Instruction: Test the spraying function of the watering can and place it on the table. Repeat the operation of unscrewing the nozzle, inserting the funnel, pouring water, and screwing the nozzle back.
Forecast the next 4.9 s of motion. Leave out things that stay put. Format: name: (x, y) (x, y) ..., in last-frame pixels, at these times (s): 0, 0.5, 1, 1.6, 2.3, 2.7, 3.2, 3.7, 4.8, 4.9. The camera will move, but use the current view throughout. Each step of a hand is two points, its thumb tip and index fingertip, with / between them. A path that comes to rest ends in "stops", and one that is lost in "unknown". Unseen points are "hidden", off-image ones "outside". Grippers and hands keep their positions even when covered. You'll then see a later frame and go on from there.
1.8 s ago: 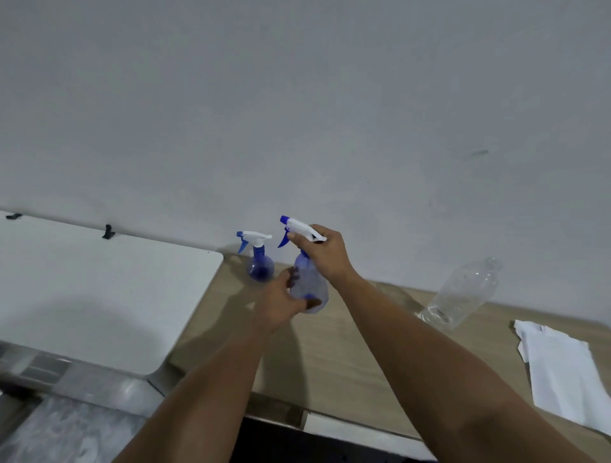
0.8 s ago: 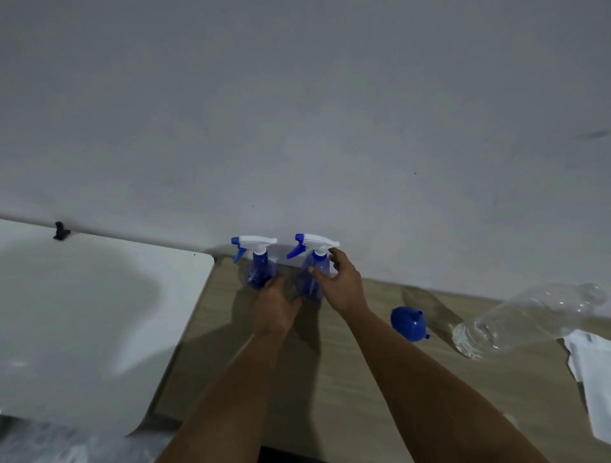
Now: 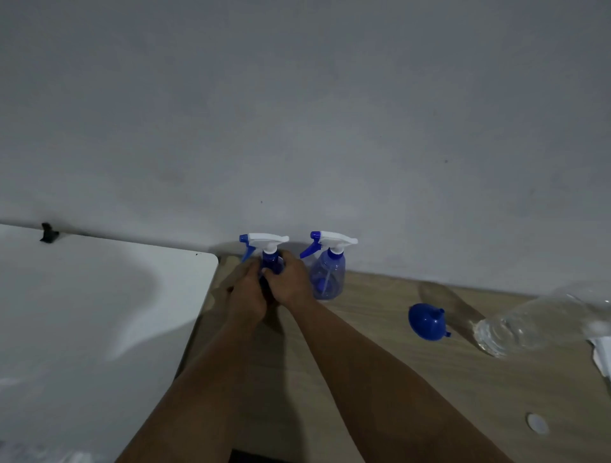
dark blue spray bottle body: (270, 276) (285, 327) (458, 405) (474, 419) (463, 422) (458, 416) (460, 420) (458, 422) (457, 417) (462, 415)
white and blue spray nozzle with tube: (264, 242) (282, 299) (481, 378) (485, 388) (469, 386) (474, 391) (471, 389) (472, 392) (472, 365) (492, 338)
left hand: (268, 272)/(261, 271) (278, 330)/(276, 319) (454, 412)/(450, 389) (469, 422)/(463, 401) (462, 427)/(453, 412) (473, 437)/(456, 400) (460, 438)/(454, 408) (463, 437)/(449, 421) (479, 443)/(458, 410) (484, 448)/(460, 401)
right hand: (265, 268)/(276, 251) (276, 315)/(289, 301) (459, 393)/(467, 379) (477, 406)/(484, 391) (470, 405)/(468, 402) (477, 411)/(470, 400) (476, 425)/(478, 394) (478, 420)/(486, 397) (487, 399)/(492, 381) (507, 372)/(514, 357)

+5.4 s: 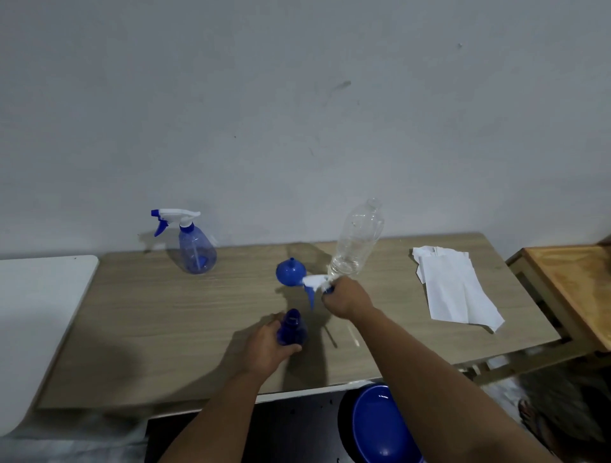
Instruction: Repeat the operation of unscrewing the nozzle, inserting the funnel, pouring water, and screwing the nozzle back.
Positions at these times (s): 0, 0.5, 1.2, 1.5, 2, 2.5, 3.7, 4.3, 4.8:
dark blue spray bottle body: (291, 329) (301, 327) (284, 310) (282, 304) (288, 308) (295, 323) (297, 320) (296, 319) (293, 317)
white and blue spray nozzle with tube: (317, 284) (321, 304) (318, 311) stops
blue plastic funnel: (290, 271) (290, 271) (290, 267) (287, 269) (283, 248) (290, 283) (292, 293) stops
large clear plastic bottle: (358, 239) (358, 239) (358, 239) (358, 239) (358, 239) (358, 239) (358, 239) (367, 232) (350, 269)
left hand: (300, 349)/(288, 329) (309, 349)/(298, 325) (282, 320)/(281, 308) (291, 318)/(282, 292) (283, 318)/(284, 308) (295, 344)/(295, 325) (307, 337)/(299, 320) (306, 334)/(297, 322) (304, 329)/(292, 318)
right hand: (326, 295)/(326, 298) (336, 311)/(339, 310) (288, 271)/(295, 252) (290, 279)/(294, 258) (272, 252)/(287, 232) (287, 304)/(307, 272) (355, 251)/(393, 226) (345, 228)/(380, 205) (326, 271)/(330, 227)

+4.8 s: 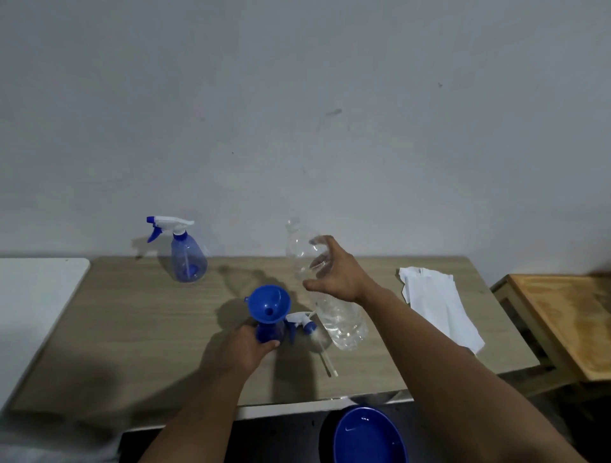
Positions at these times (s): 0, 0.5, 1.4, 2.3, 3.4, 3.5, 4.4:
large clear plastic bottle: (326, 284) (337, 324) (342, 342) (346, 341) (345, 342) (345, 342) (328, 247)
right hand: (303, 285)/(309, 244) (312, 323)/(311, 286) (322, 344)/(319, 305) (326, 347)/(323, 306) (326, 349)/(325, 304) (326, 347)/(325, 304) (313, 248)/(340, 222)

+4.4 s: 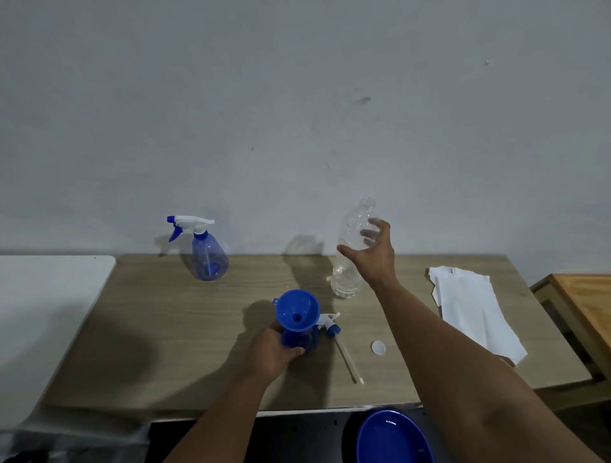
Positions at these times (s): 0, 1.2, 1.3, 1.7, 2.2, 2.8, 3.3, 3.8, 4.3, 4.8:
white and blue spray nozzle with tube: (328, 325) (328, 325) (328, 325) (328, 325) (328, 325) (328, 325) (328, 325) (328, 325) (319, 323) (314, 282)
blue plastic funnel: (297, 310) (291, 309) (287, 309) (287, 309) (292, 306) (307, 302) (302, 284) (301, 290) (305, 294) (305, 294)
left hand: (302, 353)/(294, 338) (287, 343)/(291, 343) (297, 349)/(293, 345) (303, 353)/(295, 333) (302, 354)/(297, 331) (304, 357)/(299, 335) (292, 354)/(288, 336) (290, 353)/(283, 341) (297, 360)/(291, 330) (298, 364)/(293, 339)
right hand: (338, 248)/(367, 221) (275, 324)/(299, 286) (278, 338)/(299, 300) (284, 336)/(294, 295) (288, 329)/(300, 297) (309, 314)/(322, 294) (291, 294)/(315, 286) (306, 300)/(316, 291) (328, 327)/(339, 328) (322, 295)/(327, 302)

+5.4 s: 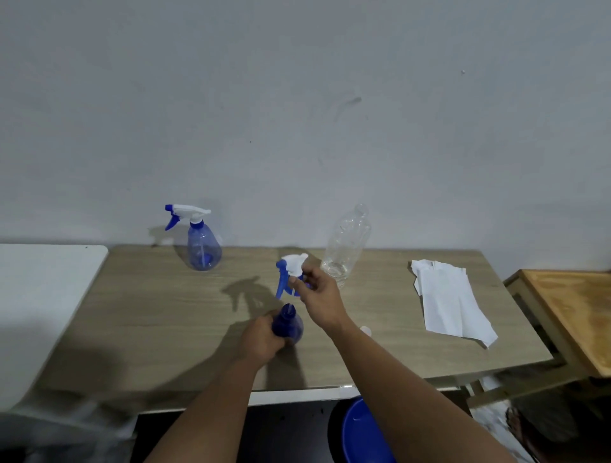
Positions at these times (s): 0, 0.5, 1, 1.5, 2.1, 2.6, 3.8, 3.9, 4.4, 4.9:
white and blue spray nozzle with tube: (292, 267) (289, 304) (289, 303) (289, 304) (289, 304) (288, 306) (290, 294) (291, 295) (294, 300) (293, 302)
left hand: (293, 344)/(290, 319) (291, 343)/(284, 328) (278, 340)/(278, 332) (274, 342)/(276, 338) (276, 341)/(277, 335) (277, 344)/(278, 339) (286, 342)/(286, 331) (289, 342)/(288, 322) (279, 342)/(284, 332) (275, 341)/(282, 328)
right hand: (293, 280)/(293, 274) (290, 316)/(287, 309) (287, 319)/(286, 306) (284, 321)/(292, 310) (282, 319)/(292, 309) (286, 323)/(294, 312) (284, 324)/(297, 305) (289, 321)/(292, 304) (273, 322)/(295, 307) (276, 320)/(294, 315)

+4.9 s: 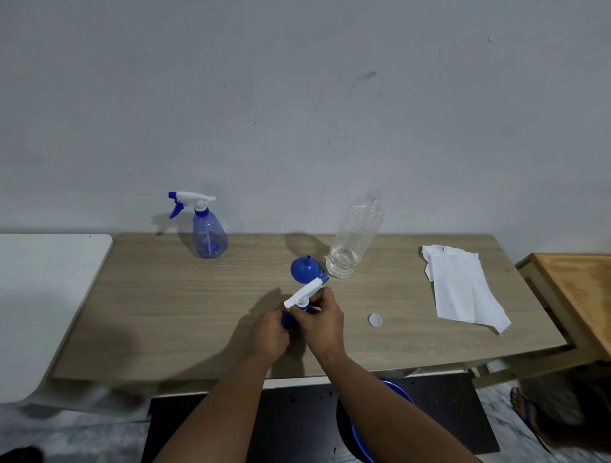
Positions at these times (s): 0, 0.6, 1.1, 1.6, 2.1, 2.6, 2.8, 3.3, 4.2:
dark blue spray bottle body: (291, 321) (291, 321) (292, 321) (294, 322) (294, 321) (291, 322) (289, 320) (271, 320) (259, 391)
white and blue spray nozzle with tube: (305, 292) (307, 294) (306, 294) (304, 295) (305, 294) (302, 294) (299, 287) (270, 257) (213, 330)
left hand: (285, 330)/(292, 316) (292, 331)/(296, 316) (289, 331)/(295, 320) (301, 334)/(298, 317) (299, 335)/(296, 317) (285, 323)/(292, 320) (288, 321)/(288, 319) (261, 324)/(243, 303) (166, 364)/(138, 348)
right hand: (287, 309)/(305, 304) (296, 313)/(303, 304) (294, 316)/(307, 301) (300, 313)/(303, 295) (298, 313)/(305, 300) (292, 310)/(293, 303) (285, 304)/(306, 283) (259, 268)/(252, 261) (200, 350)/(208, 344)

